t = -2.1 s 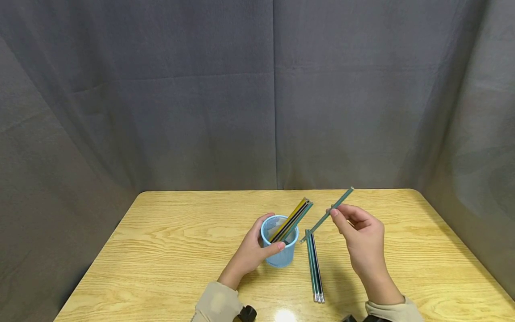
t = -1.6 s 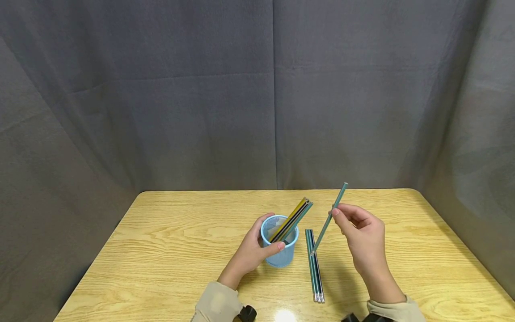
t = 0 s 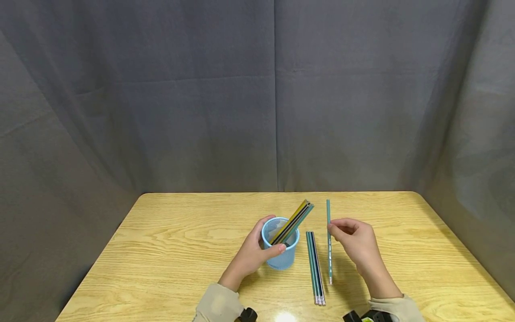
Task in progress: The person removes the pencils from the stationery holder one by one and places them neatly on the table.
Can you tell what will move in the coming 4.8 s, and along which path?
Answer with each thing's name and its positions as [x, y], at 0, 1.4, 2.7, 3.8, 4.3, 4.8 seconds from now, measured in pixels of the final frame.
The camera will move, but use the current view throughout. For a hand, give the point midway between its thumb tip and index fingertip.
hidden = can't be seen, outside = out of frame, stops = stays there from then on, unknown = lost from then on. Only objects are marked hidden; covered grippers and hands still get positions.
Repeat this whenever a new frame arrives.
green pencil: [329, 242] [327, 253] [324, 262] [322, 266] stops
right hand: [326, 220] [322, 230] [319, 240] [317, 245] stops

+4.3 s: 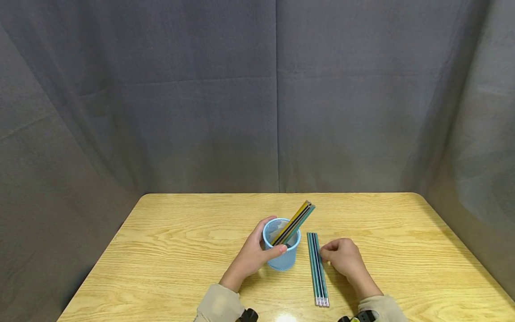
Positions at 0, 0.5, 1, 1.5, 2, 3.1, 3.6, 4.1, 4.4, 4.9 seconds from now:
right hand: [319, 247] [319, 246] [318, 243] [318, 237] [317, 231] [314, 224] [311, 223] [307, 223] [306, 223] [302, 225]

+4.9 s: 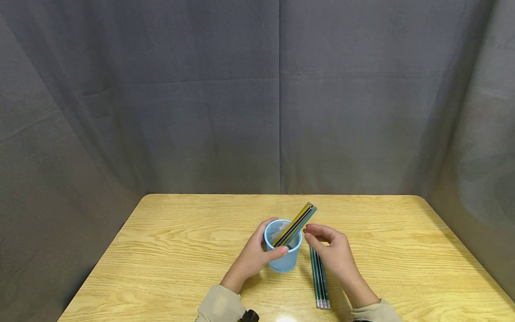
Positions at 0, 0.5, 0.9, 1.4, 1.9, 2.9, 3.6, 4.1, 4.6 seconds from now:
green pencil: [300, 229] [300, 229] [300, 229] [300, 230] [300, 232] [300, 235] [308, 230] [313, 224] [321, 220]
right hand: [303, 226] [300, 228] [300, 229] [299, 229] [299, 230] [301, 229] [309, 222] [315, 218] [323, 215]

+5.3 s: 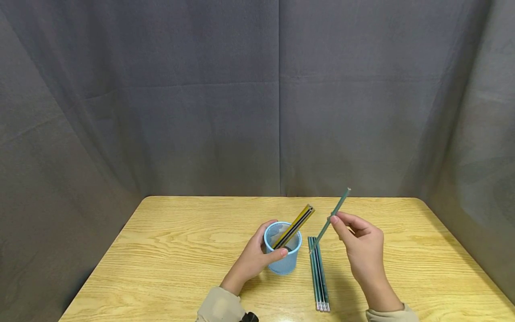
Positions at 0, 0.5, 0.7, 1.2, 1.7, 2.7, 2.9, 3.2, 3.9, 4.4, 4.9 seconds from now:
green pencil: [330, 221] [331, 227] [331, 230] [331, 237] [329, 244] [329, 255] [328, 259] [328, 261] [326, 268] [326, 271] [327, 273]
right hand: [330, 213] [330, 213] [329, 214] [327, 220] [325, 226] [323, 237] [322, 240] [322, 243] [322, 250] [322, 254] [322, 256]

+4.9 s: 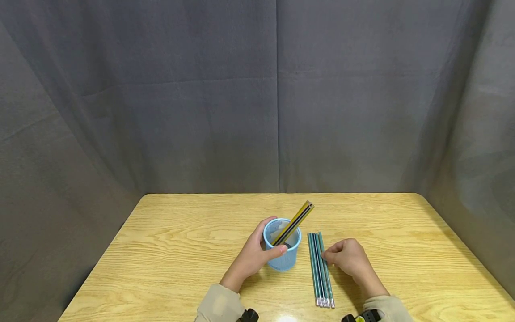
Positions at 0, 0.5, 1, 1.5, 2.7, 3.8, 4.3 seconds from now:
right hand: [322, 253] [322, 253] [323, 252] [321, 247] [320, 228] [311, 221] unknown

